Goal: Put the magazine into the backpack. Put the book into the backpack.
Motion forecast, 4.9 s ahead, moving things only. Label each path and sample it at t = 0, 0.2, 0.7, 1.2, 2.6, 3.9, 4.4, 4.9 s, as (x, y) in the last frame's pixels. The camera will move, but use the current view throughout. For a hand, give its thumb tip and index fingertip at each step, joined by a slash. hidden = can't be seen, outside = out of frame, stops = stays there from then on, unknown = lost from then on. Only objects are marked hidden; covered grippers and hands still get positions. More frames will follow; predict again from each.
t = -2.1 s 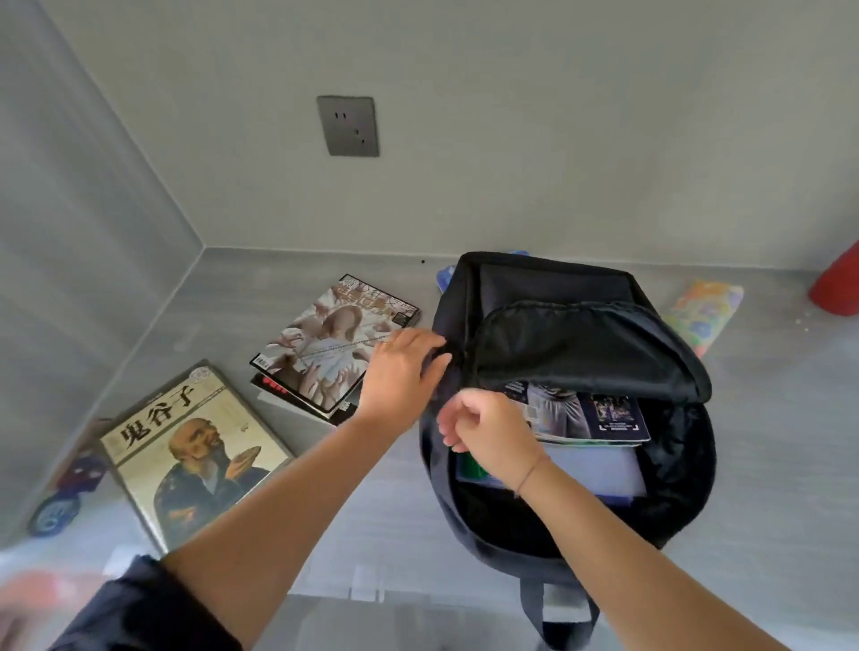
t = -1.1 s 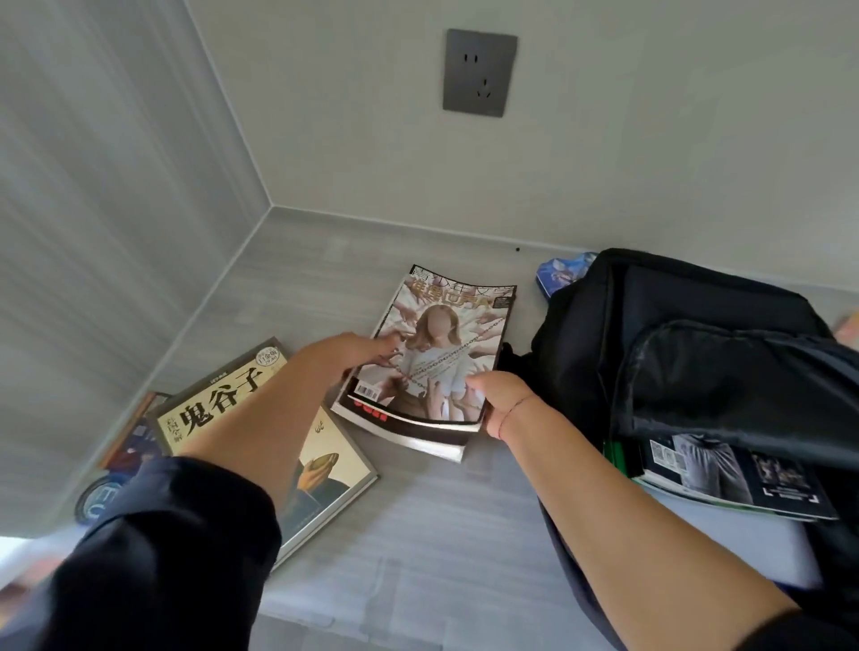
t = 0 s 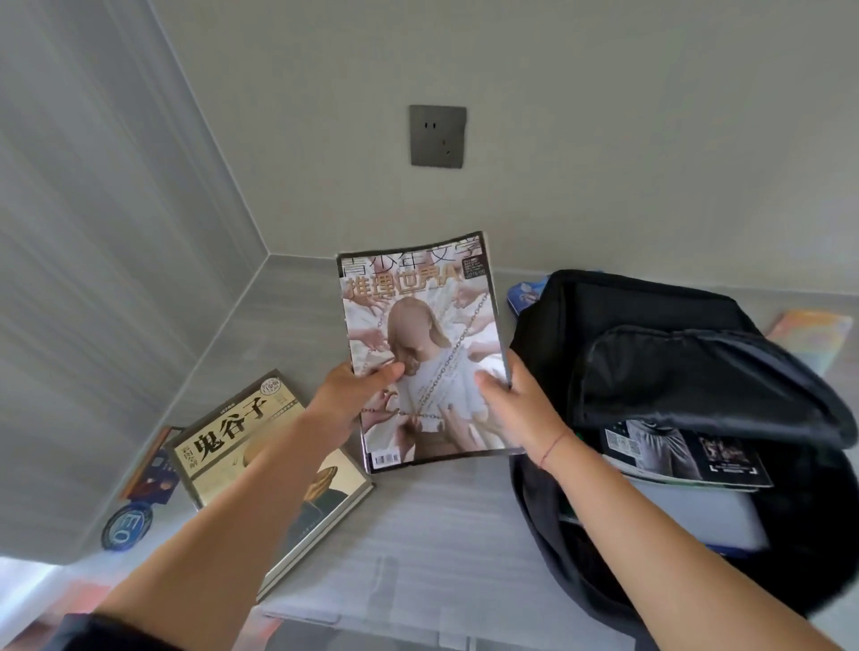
stack of magazines with a woman on the cover: (425, 352) (518, 361) (830, 545) (771, 611) (716, 468) stops
cream book with an old man on the cover: (266, 477) (266, 477) (266, 477) (266, 477) (266, 477) (453, 395) (826, 523) (831, 618)
black Nike backpack: (678, 436) (678, 436) (678, 436) (738, 462) (700, 478) (700, 478) (700, 478) (770, 483)
left hand: (407, 366)/(391, 367) (482, 361)/(480, 368) (634, 433)/(648, 380) (691, 324)/(666, 352) (347, 426)/(340, 415) (381, 368)/(404, 400) (640, 467)/(651, 401) (690, 322)/(678, 353)
right hand: (477, 375)/(467, 356) (570, 379)/(560, 361) outside (849, 632)/(803, 590) (421, 454)/(414, 441) (510, 402)/(511, 387) outside outside/(829, 606)

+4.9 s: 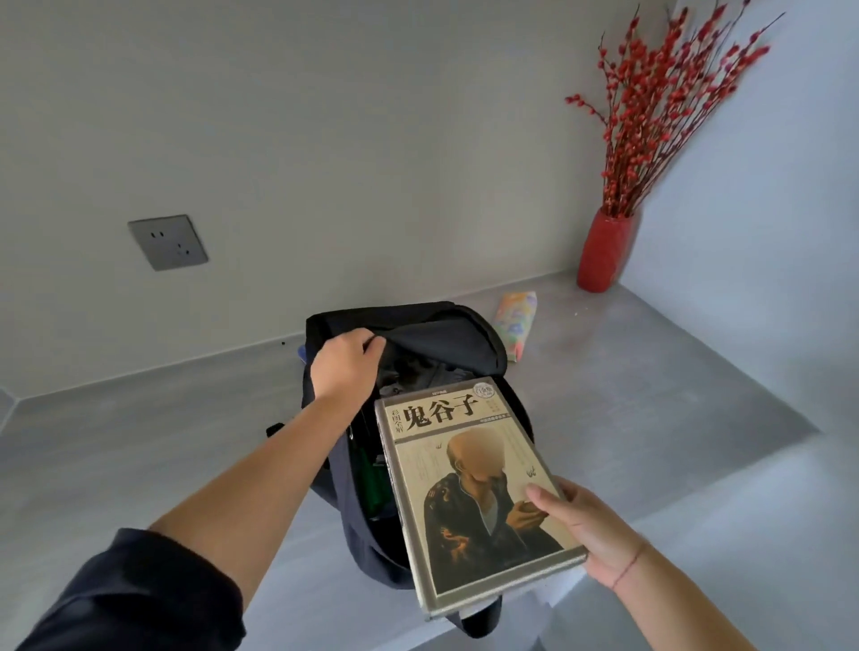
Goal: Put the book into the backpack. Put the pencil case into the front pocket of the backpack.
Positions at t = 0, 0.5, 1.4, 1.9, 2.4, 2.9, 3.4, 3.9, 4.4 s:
cream book with an old man on the cover: (472, 490) (426, 405) (444, 408) hidden hidden hidden hidden hidden hidden
black Nike backpack: (396, 423) (411, 429) (427, 425) (421, 424) (431, 418) (427, 408) (428, 417) stops
left hand: (375, 335)/(375, 359) (374, 371)/(370, 388) (375, 397)/(377, 386) (356, 484)/(386, 508) (344, 399)/(345, 386) (361, 388)/(356, 401) (366, 409)/(363, 410) (362, 402)/(361, 407) (344, 406)/(340, 414)
right hand: (522, 483)/(509, 485) (467, 416)/(464, 401) (499, 371)/(491, 353) (532, 432)/(490, 452) (397, 369)/(382, 374) (362, 380)/(363, 385) (389, 388)/(396, 393) (392, 393)/(385, 389) (472, 354)/(466, 356)

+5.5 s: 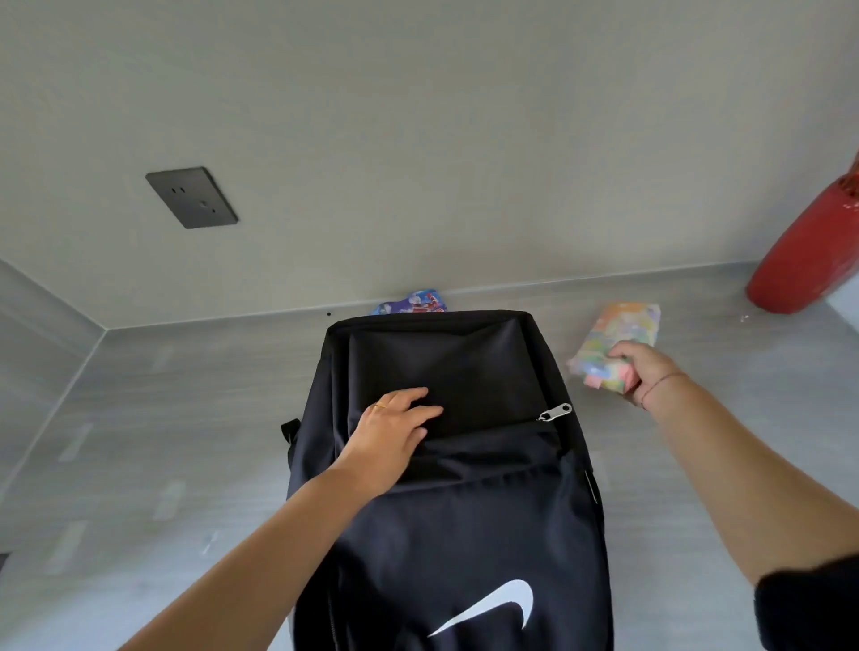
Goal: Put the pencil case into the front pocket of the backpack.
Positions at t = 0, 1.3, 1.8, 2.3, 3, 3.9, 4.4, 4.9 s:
pastel floral pencil case: (616, 346) (591, 409) (568, 411) (493, 412) (499, 439) (461, 506) (422, 456) hidden
black Nike backpack: (450, 483) (444, 497) (440, 503) (433, 505) (428, 506) (428, 513) (437, 505) (441, 492)
left hand: (429, 425)/(442, 397) (536, 404)/(533, 415) (423, 418)/(403, 450) (354, 426)/(337, 449) (396, 435)/(387, 391) (417, 371)/(413, 373) (366, 423)/(361, 427) (363, 418)/(354, 424)
right hand: (606, 356)/(599, 345) (589, 432)/(568, 415) (569, 434)/(557, 415) (501, 440)/(485, 413) (501, 464)/(490, 427) (460, 490)/(433, 493) (439, 459)/(431, 479) (419, 403)/(425, 396)

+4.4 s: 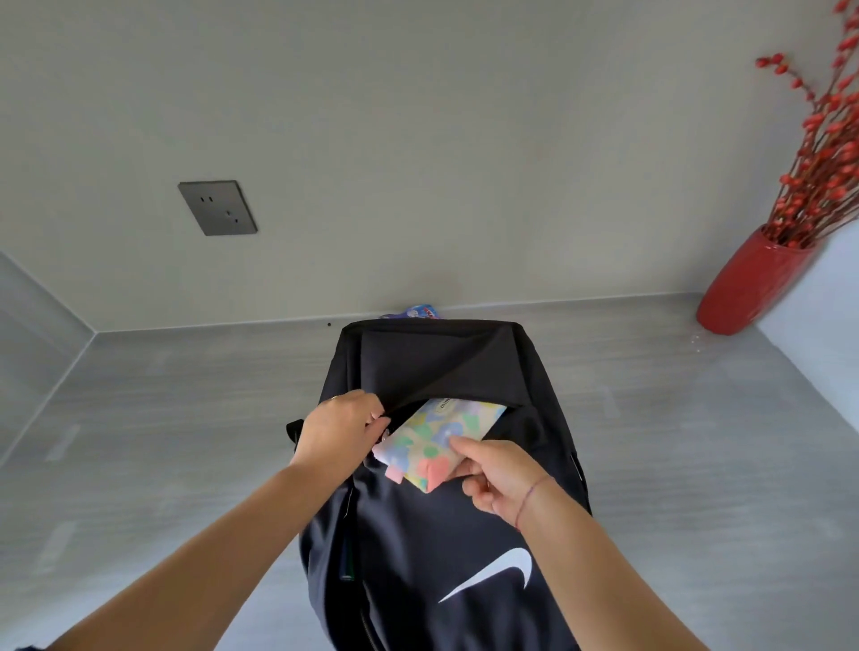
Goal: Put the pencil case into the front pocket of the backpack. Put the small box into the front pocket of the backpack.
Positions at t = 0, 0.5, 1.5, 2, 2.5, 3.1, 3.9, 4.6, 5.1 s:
blue Ultraman tin box: (415, 313) (415, 313) (415, 313) (390, 323) (368, 290) (518, 391) (471, 402) (471, 404) (497, 386)
black Nike backpack: (443, 490) (445, 480) (455, 471) (455, 471) (455, 471) (455, 471) (436, 474) (433, 472) (432, 462)
left hand: (382, 414)/(377, 417) (383, 406)/(374, 412) (319, 333)/(324, 333) (345, 341)/(352, 340) (326, 307)/(333, 294) (420, 422)/(423, 374) (429, 379)/(418, 381) (458, 385)/(481, 359) (465, 391)/(479, 385)
right hand: (451, 442)/(444, 460) (427, 399)/(429, 396) (481, 300)/(465, 297) (422, 282)/(431, 307) (419, 272)/(415, 278) (581, 385)/(575, 370) (491, 410)/(507, 392) (478, 415)/(481, 389) (493, 390)/(502, 388)

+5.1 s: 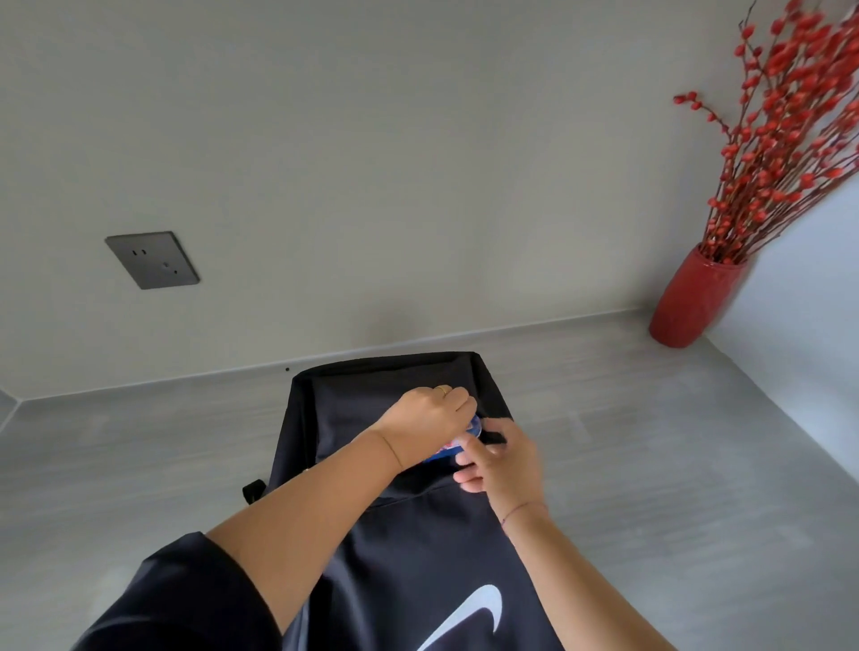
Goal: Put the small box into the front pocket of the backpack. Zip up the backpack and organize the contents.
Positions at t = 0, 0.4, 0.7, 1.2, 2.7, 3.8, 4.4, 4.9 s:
blue Ultraman tin box: (456, 442) (438, 447) (413, 460) (413, 460) hidden hidden hidden hidden
black Nike backpack: (403, 510) (416, 512) (415, 514) (425, 516) (429, 523) (432, 525) (410, 538) (402, 534)
left hand: (429, 435)/(443, 428) (414, 468)/(392, 452) (375, 459)/(358, 463) (315, 472)/(316, 492) (349, 485)/(344, 474) outside (273, 638)/outside outside
right hand: (457, 433)/(467, 429) (451, 444)/(467, 411) (456, 431)/(477, 437) (314, 479)/(319, 473) (535, 448)/(538, 432) (302, 616)/outside outside outside

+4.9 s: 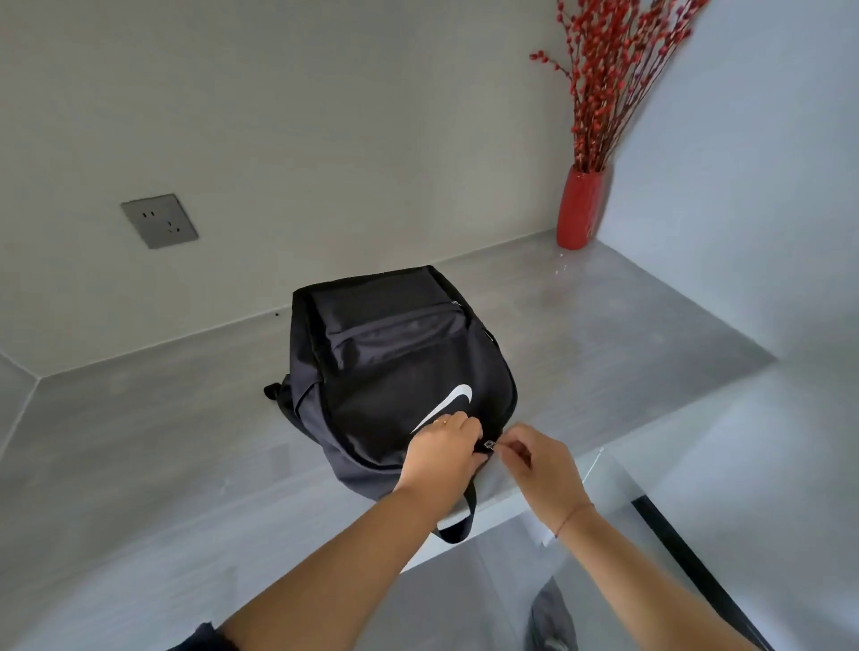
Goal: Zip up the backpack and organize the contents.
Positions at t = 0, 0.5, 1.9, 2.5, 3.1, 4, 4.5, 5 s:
black Nike backpack: (396, 378) (404, 375) (403, 372) (372, 396) (311, 309) (380, 279) (397, 275) (400, 260)
left hand: (485, 445)/(473, 429) (490, 436)/(478, 430) (398, 439)/(336, 453) (275, 407)/(275, 414) (255, 173)/(248, 193) (357, 198)/(338, 149) (378, 274)/(306, 290) (335, 242)/(312, 229)
right hand: (499, 445)/(499, 457) (530, 379)/(539, 393) (484, 354)/(483, 354) (439, 434)/(441, 427) (344, 355)/(334, 389) (377, 180)/(395, 178) (418, 176)/(425, 186) (452, 189)/(457, 197)

